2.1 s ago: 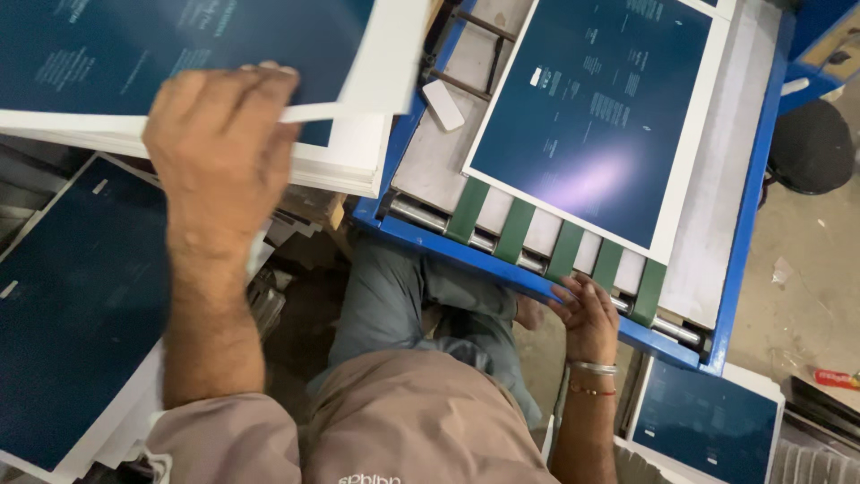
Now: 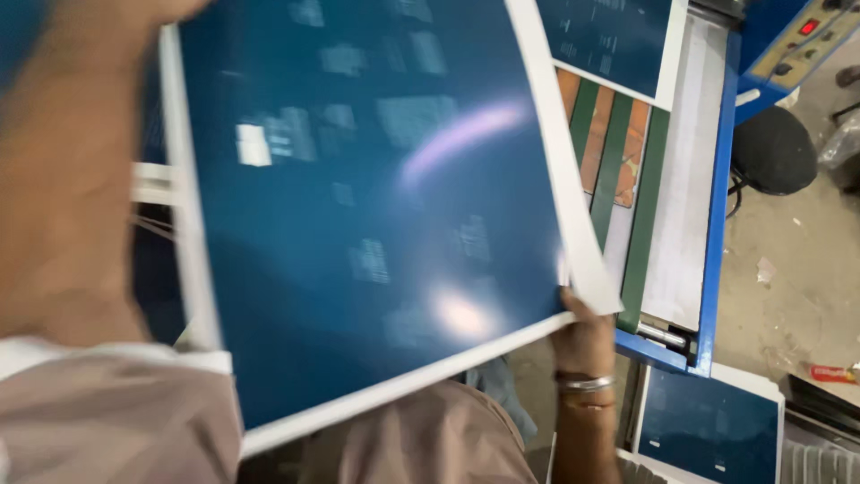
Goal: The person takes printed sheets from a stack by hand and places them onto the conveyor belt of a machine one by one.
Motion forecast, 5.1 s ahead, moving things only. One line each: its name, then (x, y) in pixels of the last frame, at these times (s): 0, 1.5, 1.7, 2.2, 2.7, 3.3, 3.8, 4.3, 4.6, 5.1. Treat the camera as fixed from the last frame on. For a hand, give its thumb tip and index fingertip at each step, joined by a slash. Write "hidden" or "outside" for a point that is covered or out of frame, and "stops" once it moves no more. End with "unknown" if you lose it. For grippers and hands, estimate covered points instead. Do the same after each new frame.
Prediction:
teal printed sheet: (383, 188) (570, 102) (570, 102) (570, 102) (570, 102) hidden hidden hidden hidden hidden
teal printed sheet: hidden (188, 68) (221, 139) (365, 178) (564, 165) (569, 157) (553, 151) (540, 124) stops
teal printed sheet: hidden (276, 152) (276, 152) (276, 152) (276, 152) (258, 70) (187, 97) (245, 139) (282, 166) (522, 148)
right hand: (565, 295)/(574, 274) (564, 274)/(555, 267) (531, 272)/(513, 253) (575, 245)/(575, 225) (643, 301)/(654, 296) (629, 310)/(638, 305) (616, 290)/(601, 281) (575, 275)/(559, 265) (539, 252)/(510, 229) (643, 262)/(644, 246)

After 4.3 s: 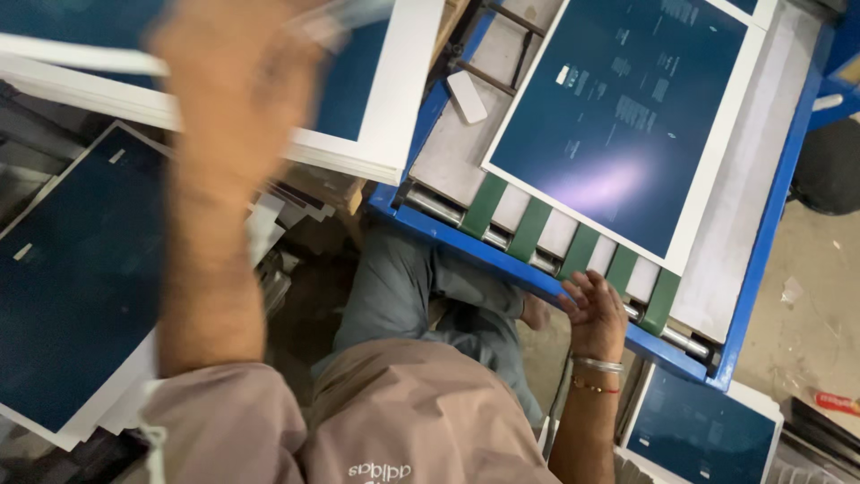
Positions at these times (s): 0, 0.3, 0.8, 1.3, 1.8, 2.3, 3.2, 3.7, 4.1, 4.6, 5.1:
teal printed sheet: (324, 80) (358, 114) (584, 141) (630, 190) (621, 197) (639, 158) (775, 76) (775, 76) (775, 76) (775, 76) hidden
teal printed sheet: (347, 87) (347, 87) (347, 87) (347, 87) (347, 87) (347, 87) (288, 28) outside (370, 89) (540, 151) (599, 191)
teal printed sheet: hidden hidden hidden hidden hidden hidden hidden (371, 79) (371, 79) (371, 79) (334, 12)
right hand: (607, 282)/(591, 270) (583, 252)/(555, 224) (681, 281)/(685, 264) (687, 351)/(680, 340) (650, 370)/(666, 360) (666, 311)/(679, 305) (582, 311)/(569, 301) (580, 295)/(568, 285) (561, 263)/(549, 234) (659, 281)/(675, 273) (652, 354)/(664, 351)

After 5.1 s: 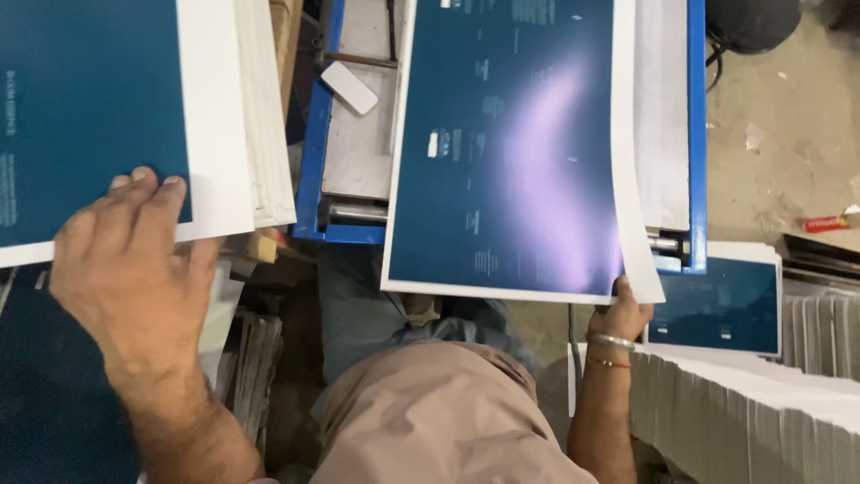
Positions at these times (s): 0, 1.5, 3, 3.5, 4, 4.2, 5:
teal printed sheet: (517, 134) (521, 55) hidden hidden hidden hidden hidden
teal printed sheet: (101, 108) (99, 80) (509, 143) (530, 107) (567, 60) stops
teal printed sheet: hidden hidden (91, 120) (106, 94) (117, 86) (105, 70) (225, 152)
left hand: (220, 216)/(168, 192) (185, 200)/(150, 180) (215, 205)/(182, 190) (210, 208)/(181, 191) (214, 238)/(177, 181) (156, 212)/(129, 175) (450, 286)/(431, 229)
right hand: (622, 276)/(632, 268) (530, 248)/(518, 244) (624, 273)/(631, 265) (626, 239)/(632, 231) (577, 234)/(567, 229) (564, 244)/(552, 238) (485, 231)/(469, 207)

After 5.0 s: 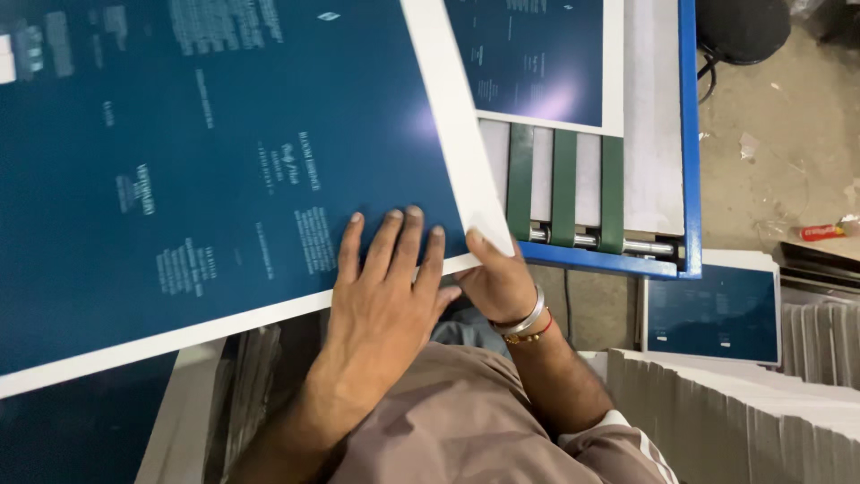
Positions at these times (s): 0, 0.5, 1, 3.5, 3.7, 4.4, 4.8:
teal printed sheet: (228, 155) (458, 141) (519, 164) outside stops
teal printed sheet: hidden (96, 113) (113, 92) hidden (7, 204) (466, 166) (416, 108)
teal printed sheet: hidden hidden hidden (134, 116) (134, 116) (134, 116) (21, 68)
left hand: (444, 286)/(425, 230) (240, 239)/(190, 196) (211, 204)/(183, 194) unknown
right hand: (481, 235)/(465, 211) (614, 224)/(622, 204) (633, 309)/(642, 299) (479, 290)/(467, 284) (454, 303)/(432, 275) (618, 277)/(630, 265) (615, 259)/(627, 249)

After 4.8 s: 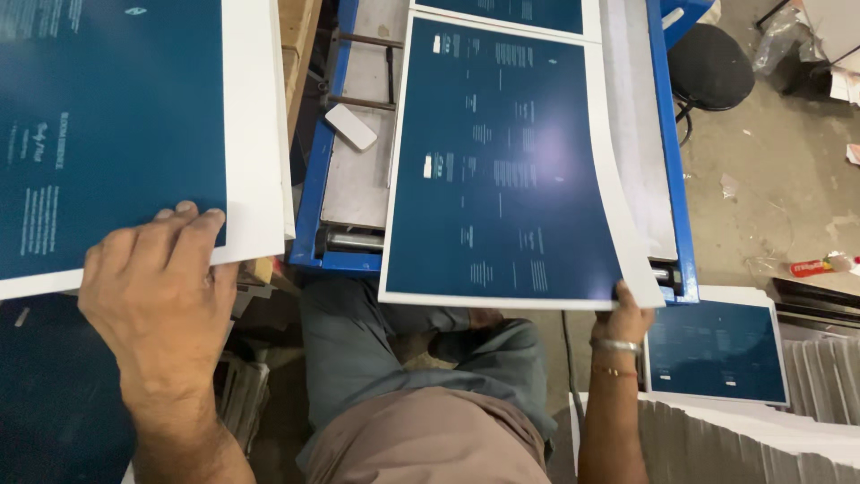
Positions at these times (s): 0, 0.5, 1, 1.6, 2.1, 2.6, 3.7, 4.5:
teal printed sheet: (508, 159) (433, 152) (433, 152) (433, 152) (433, 152) (433, 152) hidden hidden
teal printed sheet: (121, 128) (90, 146) (36, 187) (426, 148) (514, 195) (457, 183) (499, 145) (499, 145)
teal printed sheet: hidden hidden outside outside outside outside (103, 118) (229, 206)
left hand: (228, 233)/(210, 215) (214, 240)/(186, 201) (203, 207)/(174, 185) (527, 389)/(536, 329) (529, 346)/(523, 276) (546, 376)/(525, 241) (137, 217)/(122, 177) (442, 317)/(437, 262)
right hand: (620, 285)/(629, 276) (567, 276)/(555, 271) (521, 271)/(501, 261) (585, 229)/(564, 222) (574, 239)/(565, 235) (592, 312)/(590, 308) (567, 303)/(553, 299) (494, 282)/(472, 256)

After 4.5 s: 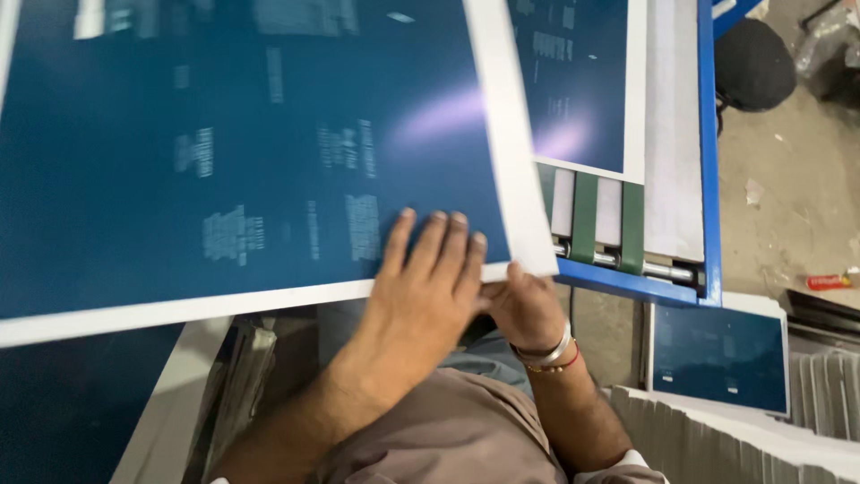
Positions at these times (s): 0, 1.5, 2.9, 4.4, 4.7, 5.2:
teal printed sheet: (262, 148) (532, 182) (565, 14) (565, 14) (565, 14) hidden
teal printed sheet: hidden (173, 83) (195, 169) (530, 173) (529, 180) (530, 125)
teal printed sheet: hidden hidden outside outside outside (131, 77)
left hand: (463, 289)/(464, 232) (262, 183)/(212, 148) (476, 282)/(457, 205) (259, 120)/(239, 126) (245, 143)/(235, 156) (240, 178)/(226, 106)
right hand: (516, 261)/(496, 232) (643, 338)/(648, 330) (522, 234)/(503, 197) (632, 322)/(637, 313) (627, 326)/(636, 315) (636, 250)/(640, 239)

